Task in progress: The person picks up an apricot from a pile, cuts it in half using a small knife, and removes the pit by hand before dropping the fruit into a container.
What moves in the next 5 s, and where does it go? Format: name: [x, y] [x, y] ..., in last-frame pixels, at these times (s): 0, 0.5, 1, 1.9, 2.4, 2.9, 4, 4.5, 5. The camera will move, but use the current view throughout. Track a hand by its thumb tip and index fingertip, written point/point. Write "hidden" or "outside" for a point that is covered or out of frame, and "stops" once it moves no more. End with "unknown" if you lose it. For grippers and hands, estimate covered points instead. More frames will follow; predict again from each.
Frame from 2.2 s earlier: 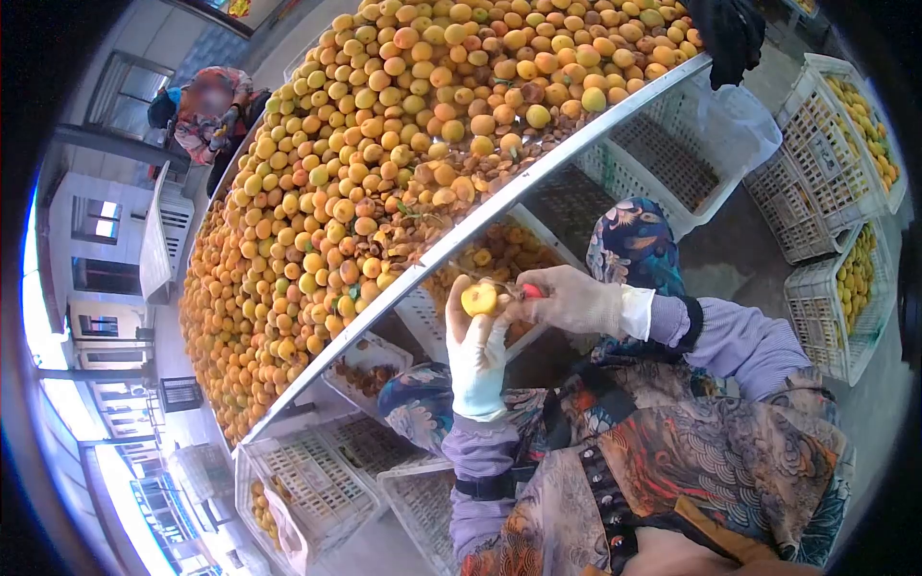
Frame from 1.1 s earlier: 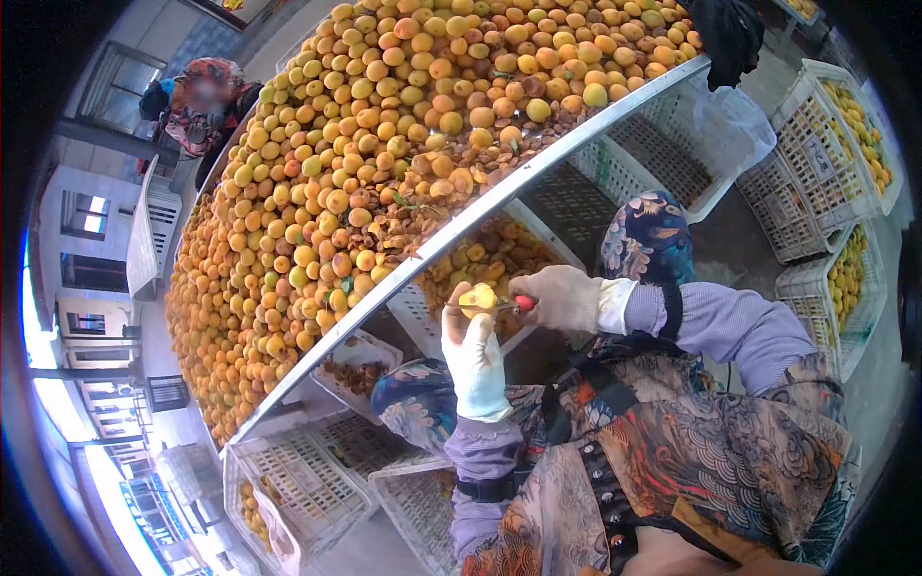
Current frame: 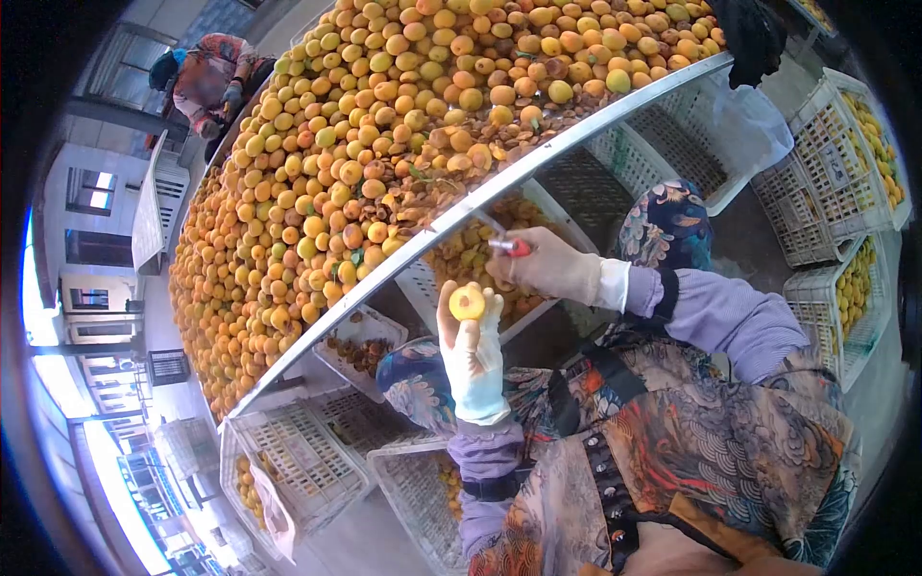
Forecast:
red-handled pitting knife: [514, 248] [560, 193] [551, 220] [565, 196] [592, 191] [546, 237] [570, 167] [588, 110] [575, 109]
yellow apricot: [467, 302] [519, 299] [522, 287] [536, 295] [536, 300] [543, 308] [530, 277] [443, 177] [427, 167]
left hand: [467, 323]/[452, 286] [529, 322]/[500, 274] [533, 299]/[507, 271] [527, 289]/[535, 271] [506, 287]/[538, 277] [517, 289]/[552, 296] [512, 267]/[537, 253] [438, 158]/[443, 166] [433, 155]/[438, 161]
right hand: [492, 267]/[503, 273] [525, 192]/[518, 224] [507, 226]/[504, 238] [537, 192]/[535, 216] [554, 186]/[546, 215] [507, 263]/[514, 268] [544, 163]/[541, 187] [565, 104]/[565, 120] [557, 107]/[552, 131]

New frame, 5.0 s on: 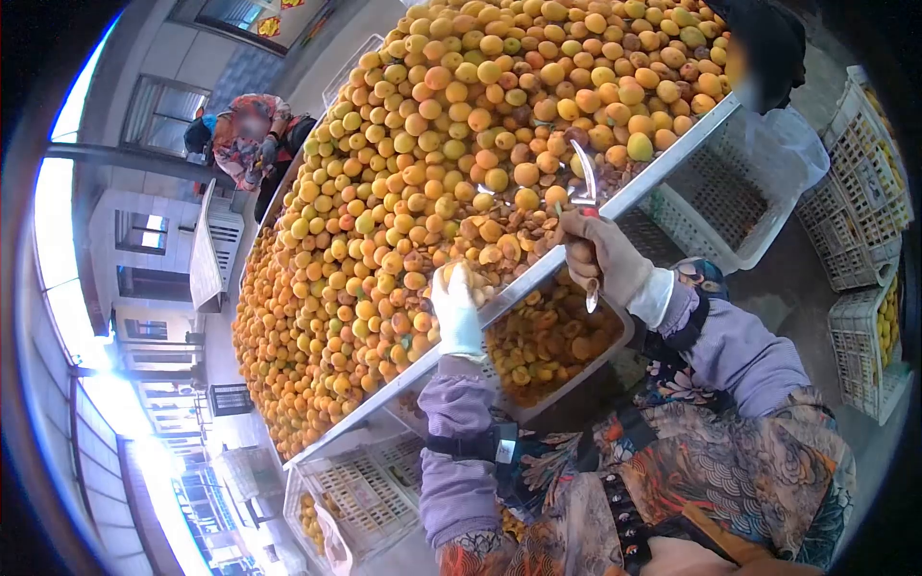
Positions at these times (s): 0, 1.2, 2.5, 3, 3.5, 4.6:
red-handled pitting knife: [588, 215] [560, 265] [547, 396] [553, 406] [538, 405] [544, 398]
yellow apricot: hidden [381, 272] [504, 374] [517, 388] [512, 383] [520, 377]
left hand: [459, 265]/[466, 265] [397, 268]/[374, 262] [475, 391]/[506, 361] [489, 401]/[518, 370] [503, 395]/[514, 365] [500, 379]/[531, 363]
right hand: [569, 215]/[565, 243] [538, 271]/[543, 278] [532, 415]/[546, 421] [540, 423]/[557, 435] [524, 414]/[545, 428] [528, 407]/[548, 419]

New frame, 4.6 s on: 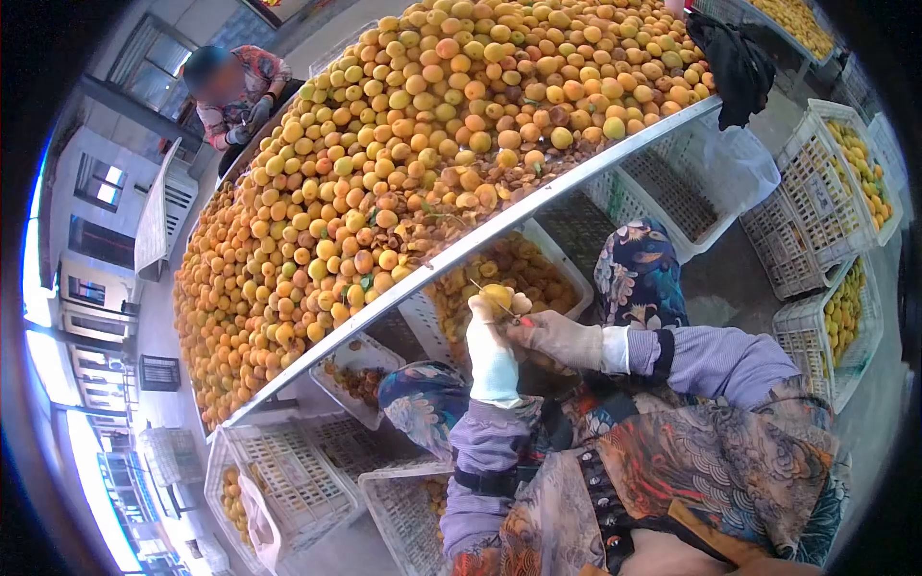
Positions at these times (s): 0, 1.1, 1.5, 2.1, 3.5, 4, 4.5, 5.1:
red-handled pitting knife: [521, 321] [526, 311] [518, 313] [545, 259] [519, 258] [531, 248] [528, 255] [558, 223]
yellow apricot: [496, 301] [504, 299] [499, 297] [493, 302] [507, 293] [519, 281] [513, 289] [547, 325]
left hand: [476, 299]/[506, 290] [488, 293]/[510, 293] [488, 291]/[506, 296] [499, 306]/[481, 286] [500, 281]/[507, 281] [468, 285]/[482, 278] [525, 302]/[499, 278] [552, 338]/[542, 301]
right hand: [507, 326]/[522, 350] [509, 322]/[527, 347] [513, 309]/[522, 349] [528, 263]/[527, 287] [507, 261]/[507, 269] [519, 248]/[511, 257] [516, 262]/[510, 266] [545, 230]/[540, 256]

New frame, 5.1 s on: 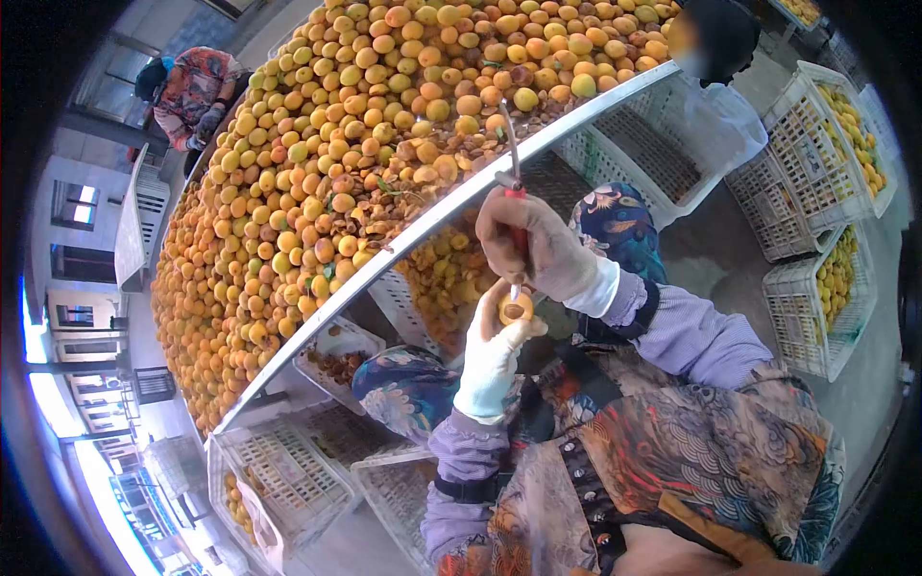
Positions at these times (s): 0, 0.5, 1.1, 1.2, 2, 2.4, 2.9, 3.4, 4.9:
red-handled pitting knife: [516, 197] [513, 260] [540, 226] [563, 186] [528, 231] [556, 208] [542, 199] [511, 135] [574, 111]
yellow apricot: [516, 308] [515, 315] [529, 299] [524, 305] [538, 312] [534, 299] [527, 293] [484, 234] hidden
left hand: [521, 324]/[509, 281] [535, 317]/[533, 299] [532, 306]/[530, 287] [531, 306]/[527, 288] [542, 318]/[544, 292] [542, 308]/[530, 282] [524, 295]/[519, 275] [466, 216]/[473, 204] [356, 122]/[329, 129]
right hand: [501, 207]/[496, 236] [476, 277]/[493, 291] [509, 232]/[522, 256] [529, 205]/[536, 237] [500, 248]/[522, 274] [535, 205]/[550, 237] [518, 198]/[529, 228] [485, 127]/[479, 155] [565, 107]/[552, 127]

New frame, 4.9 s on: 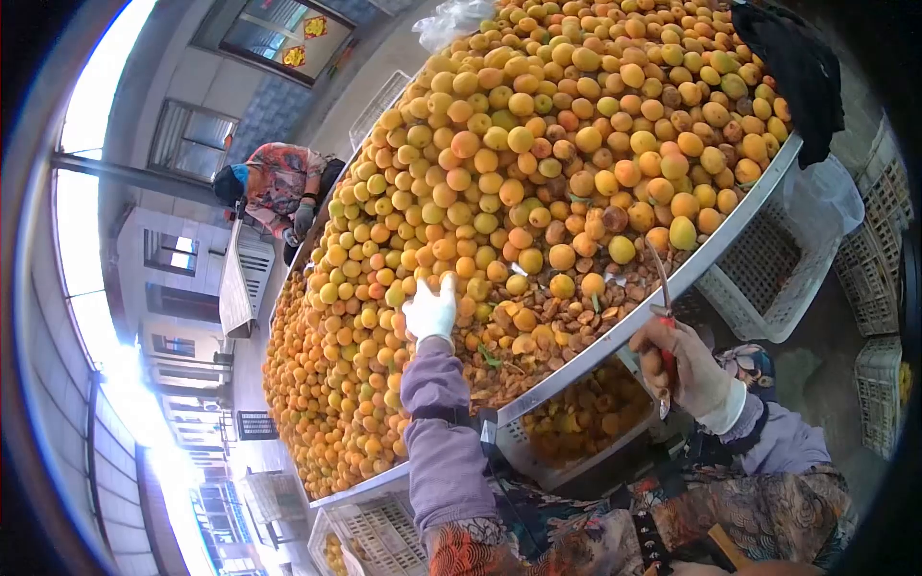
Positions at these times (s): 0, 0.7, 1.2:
left hand: [447, 279]/[422, 280] [432, 252]/[412, 247] [483, 255]/[467, 247]

